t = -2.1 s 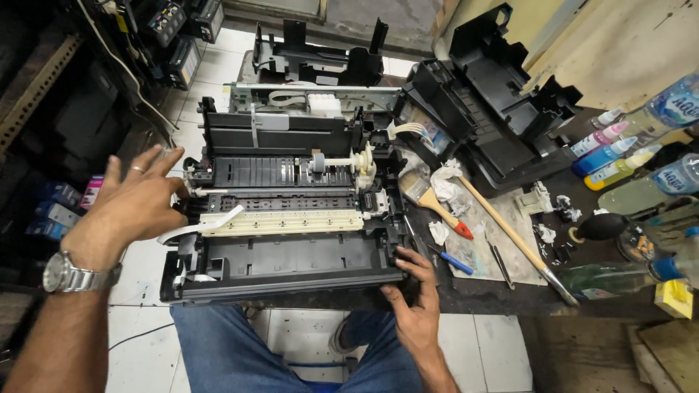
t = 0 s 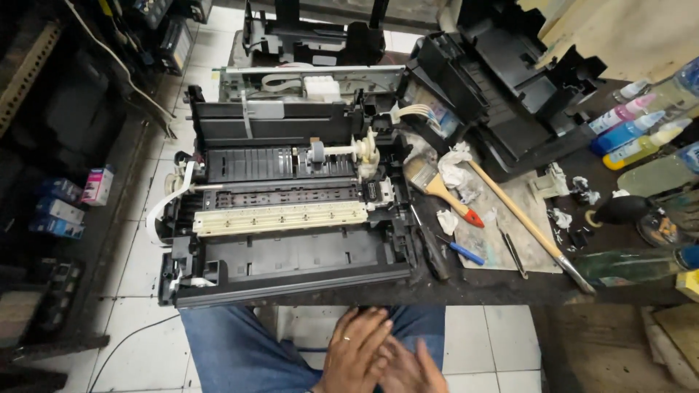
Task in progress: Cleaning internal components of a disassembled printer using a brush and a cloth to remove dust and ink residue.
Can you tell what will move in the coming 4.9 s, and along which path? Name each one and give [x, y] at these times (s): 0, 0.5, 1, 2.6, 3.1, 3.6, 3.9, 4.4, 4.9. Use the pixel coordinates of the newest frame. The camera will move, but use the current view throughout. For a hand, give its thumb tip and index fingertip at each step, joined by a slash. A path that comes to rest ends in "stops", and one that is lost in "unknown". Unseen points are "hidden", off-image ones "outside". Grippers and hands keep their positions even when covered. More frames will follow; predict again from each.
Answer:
black plastic printer cover with ribbed flap: [450, 74] [450, 74] [450, 74] [450, 74] [450, 74] [457, 59] [291, 106] [185, 189] [137, 212]
right hand: [417, 339]/[379, 327] [370, 382]/[366, 348] [424, 326]/[365, 318] [365, 359]/[362, 363] [470, 104]/[503, 87] [468, 85]/[484, 87] [340, 168]/[358, 132] [228, 279]/[255, 222] [441, 206]/[452, 197]

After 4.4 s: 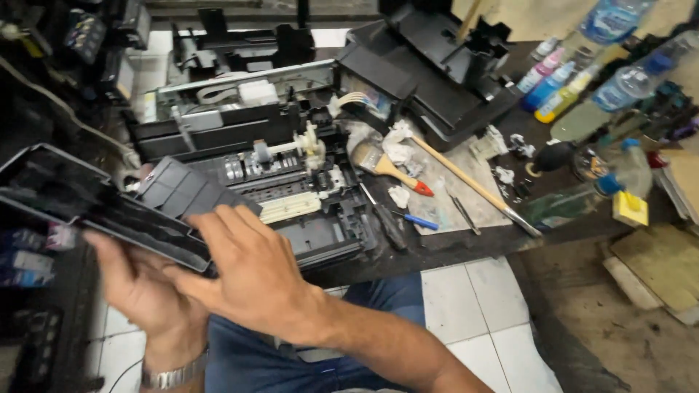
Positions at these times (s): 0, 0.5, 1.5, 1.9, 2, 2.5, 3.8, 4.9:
black plastic printer cover with ribbed flap: [131, 207] [95, 236] [48, 291] [98, 267] [117, 256] [153, 241] [181, 246] [175, 247]
small white tissue wad: [399, 196] [399, 196] [399, 196] [396, 195] [393, 191] [173, 191] [160, 232] [141, 233]
left hand: [92, 235]/[125, 189] outside/[17, 217] outside outside/[18, 234] [6, 261]/[42, 230] [29, 262]/[71, 247] [64, 268]/[90, 224] [60, 266]/[91, 235]
right hand: [170, 276]/[190, 222] [394, 183]/[404, 173] [405, 173]/[407, 171] [401, 203]/[396, 192] [396, 195]/[394, 187] [175, 213]/[162, 200] [116, 244]/[131, 239] [119, 233]/[133, 223]

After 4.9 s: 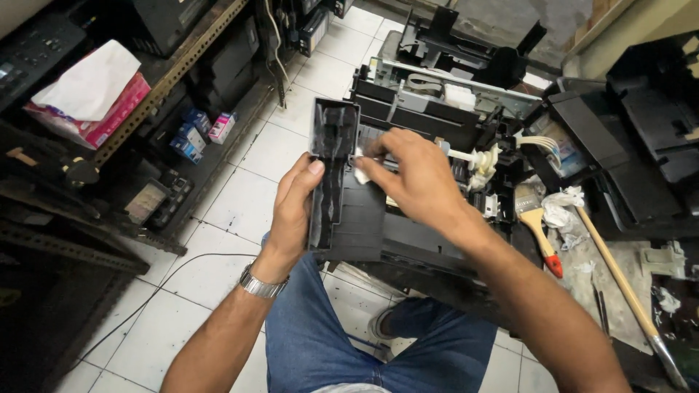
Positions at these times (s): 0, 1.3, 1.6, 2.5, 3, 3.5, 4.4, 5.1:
black plastic printer cover with ribbed flap: [344, 191] [346, 187] [344, 187] [344, 183] [340, 184] [339, 173] [303, 147] [236, 144]
small white tissue wad: [362, 170] [376, 162] [397, 164] [357, 175] [452, 192] [584, 267] stops
long wooden-handled brush: [625, 289] [625, 289] [625, 289] [625, 289] [625, 289] [631, 270] hidden [358, 190]
left hand: [319, 165]/[340, 153] [326, 159]/[344, 155] [317, 164]/[334, 161] [321, 165]/[338, 153] [315, 159]/[329, 147] [311, 147]/[328, 147] [270, 125]/[287, 118] [208, 125]/[219, 135]
right hand: [362, 163]/[370, 160] [373, 162]/[380, 158] [396, 165]/[407, 159] [361, 179]/[358, 178] [471, 201]/[469, 192] [611, 271]/[617, 264] unknown

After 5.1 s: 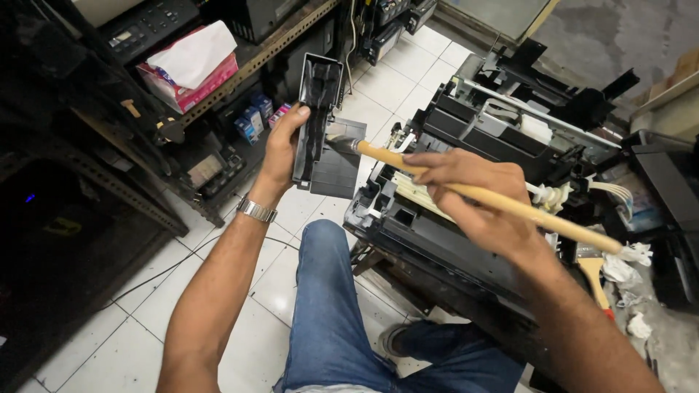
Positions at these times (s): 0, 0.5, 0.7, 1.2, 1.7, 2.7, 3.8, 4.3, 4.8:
black plastic printer cover with ribbed flap: [324, 131] [327, 133] [330, 134] [320, 123] [304, 113] [293, 104] [284, 104] [285, 112] [291, 113]
long wooden-handled brush: [475, 191] [467, 194] [477, 203] [461, 191] [448, 209] [424, 227] [425, 255] [413, 261] [400, 256]
left hand: [305, 109]/[312, 120] [307, 110]/[313, 122] [309, 111]/[312, 125] [301, 99]/[307, 98] [281, 93]/[288, 92] [270, 83]/[277, 89] [262, 94]/[260, 98] [247, 95]/[265, 98] [254, 96]/[265, 101]
right hand: [431, 184]/[417, 184] [437, 189]/[417, 195] [442, 188]/[427, 195] [423, 186]/[410, 193] [405, 200]/[394, 206] [397, 226]/[392, 239] [411, 234]/[403, 252] [406, 252]/[397, 264] [385, 266]/[395, 270]

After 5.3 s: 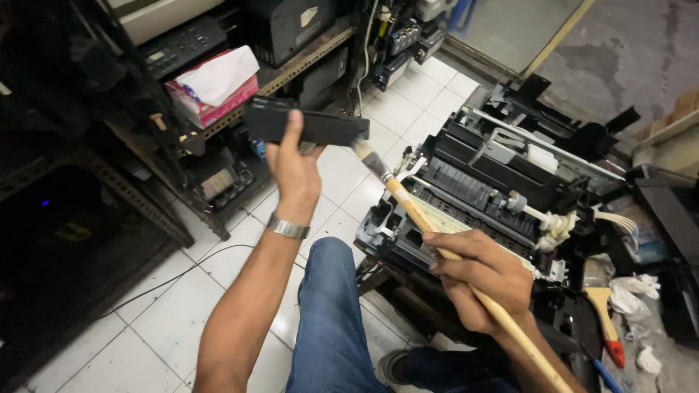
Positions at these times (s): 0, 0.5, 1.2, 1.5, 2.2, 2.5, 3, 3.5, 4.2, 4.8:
black plastic printer cover with ribbed flap: [308, 123] [322, 126] [315, 123] [304, 115] [322, 121] [334, 123] [379, 143] [426, 164] [436, 154] [429, 156]
small white tissue wad: [649, 360] [649, 360] [649, 360] [649, 360] [649, 360] [649, 360] [649, 360] [673, 346] outside [452, 175]
long wooden-handled brush: [459, 267] [460, 259] [483, 254] [437, 275] [477, 229] [656, 241] outside outside outside outside
left hand: [295, 117]/[284, 114] [322, 124]/[311, 125] [307, 119]/[287, 121] [345, 119]/[291, 104] [356, 131]/[313, 117] [361, 138]/[324, 124] unknown
right hand: [447, 263]/[431, 274] [444, 244]/[432, 260] [464, 245]/[458, 265] [446, 297]/[438, 306] [482, 260]/[468, 275] [619, 327]/[614, 314] outside [688, 383]/outside outside [459, 188]/[450, 174]

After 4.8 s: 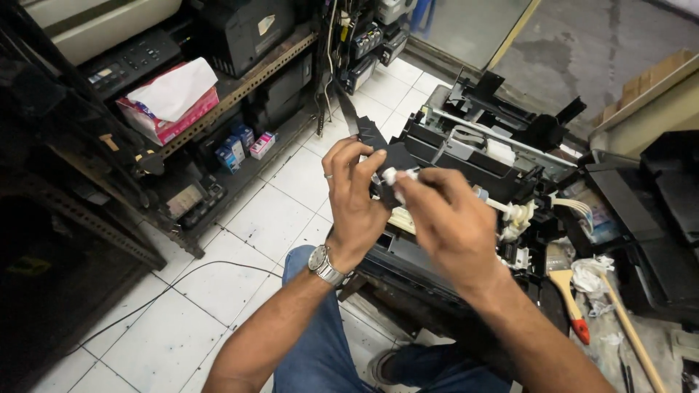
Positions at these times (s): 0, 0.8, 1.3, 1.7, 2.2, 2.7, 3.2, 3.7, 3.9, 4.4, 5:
black plastic printer cover with ribbed flap: [382, 158] [392, 156] [393, 141] [408, 134] [395, 148] [388, 160] [390, 164] [379, 162] [387, 161] [382, 164] [389, 166]
small white tissue wad: [396, 178] [442, 212] [422, 197] [437, 193] [448, 200] [447, 184] [452, 182] [440, 186] [448, 177] [423, 172] [453, 178]
left hand: [393, 174]/[385, 151] [399, 170]/[394, 154] [402, 166]/[404, 157] [401, 170]/[411, 168] [319, 134]/[373, 126] [360, 151]/[366, 144] [372, 169]/[385, 159] [349, 165]/[365, 158] [360, 157]/[376, 150] [377, 172]/[382, 163] [373, 164]/[384, 161]
right hand: [411, 189]/[399, 176] [453, 214]/[453, 206] [428, 196]/[433, 189] [437, 190]/[445, 192] [439, 205]/[450, 200] [444, 190]/[451, 185] [449, 186]/[457, 183] [442, 193]/[450, 188] [449, 183]/[455, 180] [426, 181]/[425, 177] [455, 185]/[459, 183]

